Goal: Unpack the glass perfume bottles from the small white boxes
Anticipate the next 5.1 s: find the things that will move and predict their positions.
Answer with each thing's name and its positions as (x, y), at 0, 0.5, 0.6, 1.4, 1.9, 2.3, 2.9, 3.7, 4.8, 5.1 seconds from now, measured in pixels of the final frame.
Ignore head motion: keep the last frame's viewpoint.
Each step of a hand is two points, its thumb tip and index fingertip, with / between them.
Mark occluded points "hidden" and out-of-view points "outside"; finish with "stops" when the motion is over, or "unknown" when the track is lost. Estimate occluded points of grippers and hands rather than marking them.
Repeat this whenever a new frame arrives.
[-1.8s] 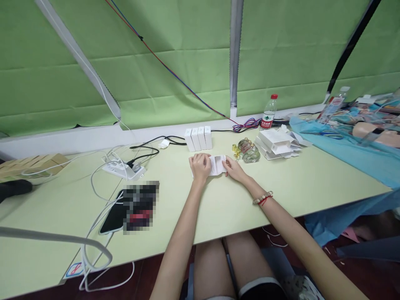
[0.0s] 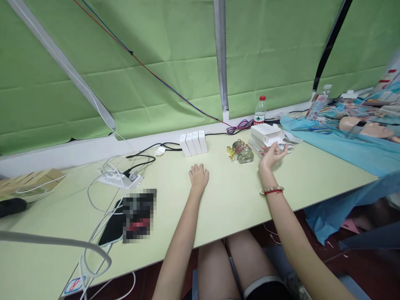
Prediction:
white cardboard insert: (289, 137) (289, 137) (289, 137) (289, 137) (289, 137) (289, 137) (289, 137) (281, 132) (285, 133) (285, 133)
right hand: (278, 144)/(288, 143) (284, 151)/(284, 149) (283, 151)/(283, 148) (280, 151)/(274, 148) (295, 156)/(288, 151) (301, 152)/(301, 148) (289, 145)/(293, 138) (286, 143)/(283, 137) (257, 154)/(254, 157) (220, 179)/(215, 182)

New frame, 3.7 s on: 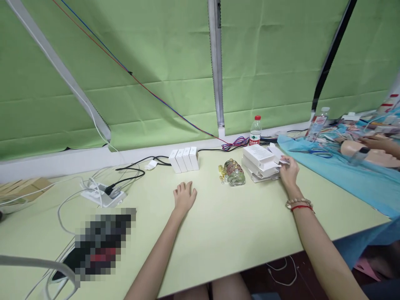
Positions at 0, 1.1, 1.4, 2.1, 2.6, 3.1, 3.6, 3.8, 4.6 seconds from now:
right hand: (284, 167)/(281, 160) (250, 179)/(247, 182) (207, 205)/(202, 208) (197, 193)/(197, 195) (214, 171)/(218, 165) (246, 170)/(254, 162) (249, 170)/(257, 160) (247, 168)/(253, 159) (262, 170)/(265, 168)

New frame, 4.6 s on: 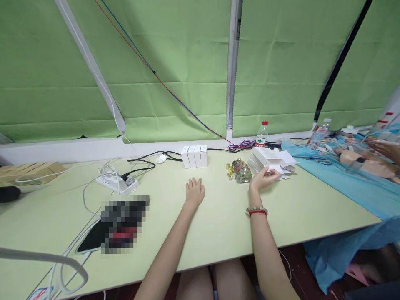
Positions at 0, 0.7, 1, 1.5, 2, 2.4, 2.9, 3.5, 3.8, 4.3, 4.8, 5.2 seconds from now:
right hand: (268, 169)/(271, 167) (271, 170)/(289, 170) (272, 171)/(286, 169) (273, 170)/(280, 169) (275, 174)/(284, 167) (229, 169)/(226, 168) (209, 184)/(208, 186) (209, 187)/(209, 189) (209, 187)/(209, 189) (209, 184)/(209, 185) (207, 177)/(207, 176) (204, 169)/(211, 163)

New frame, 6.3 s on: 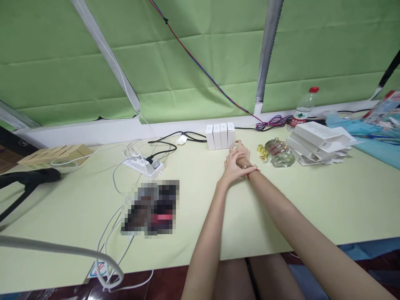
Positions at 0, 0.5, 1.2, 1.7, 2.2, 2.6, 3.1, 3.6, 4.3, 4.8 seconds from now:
left hand: (255, 168)/(245, 154) (254, 166)/(249, 155) (251, 182)/(258, 170) (248, 179)/(259, 171) (249, 178)/(261, 172) (250, 177)/(265, 174) (243, 171)/(253, 162) (242, 169)/(245, 155) (238, 164)/(239, 157) (238, 165)/(239, 157)

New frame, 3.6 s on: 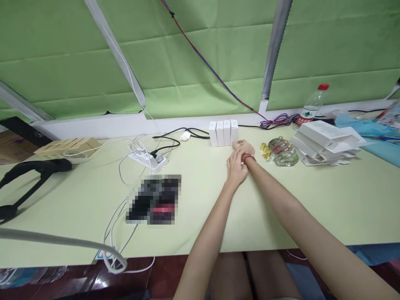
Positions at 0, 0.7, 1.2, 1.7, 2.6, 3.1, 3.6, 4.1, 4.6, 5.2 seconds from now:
small white perfume box: (234, 132) (234, 132) (236, 132) (236, 132) (238, 141) (240, 150) (233, 156) (237, 155) stops
left hand: (244, 166)/(247, 153) (240, 162)/(241, 154) (239, 162)/(241, 155) (239, 162)/(241, 155) (235, 156)/(236, 151) (231, 154)/(231, 150) (222, 148)/(230, 152) (225, 149)/(234, 146) (231, 152)/(236, 146) (225, 149)/(228, 147)
right hand: (234, 143)/(237, 143) (232, 146)/(238, 143) (235, 145)/(240, 143) (235, 142)/(240, 143) (233, 153)/(242, 152) (236, 163)/(241, 160) (232, 174)/(237, 171) (235, 162)/(241, 143) (236, 158)/(246, 139) (235, 156)/(247, 145)

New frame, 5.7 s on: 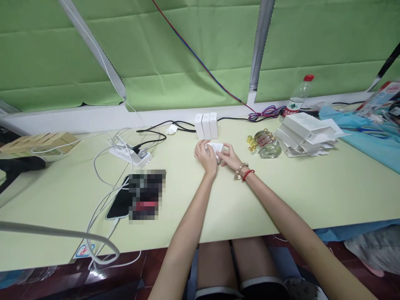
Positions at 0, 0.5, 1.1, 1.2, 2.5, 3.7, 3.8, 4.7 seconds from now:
left hand: (209, 145)/(211, 142) (219, 147)/(224, 146) (219, 147)/(223, 146) (219, 147)/(223, 145) (218, 148)/(220, 144) (222, 149)/(225, 146) (223, 150)/(225, 146) (220, 147)/(222, 144)
right hand: (217, 153)/(221, 145) (217, 157)/(224, 149) (222, 150)/(223, 151) (222, 150)/(224, 152) (225, 153)/(226, 147) (222, 153)/(221, 151) (224, 152)/(222, 150) (223, 147)/(223, 146)

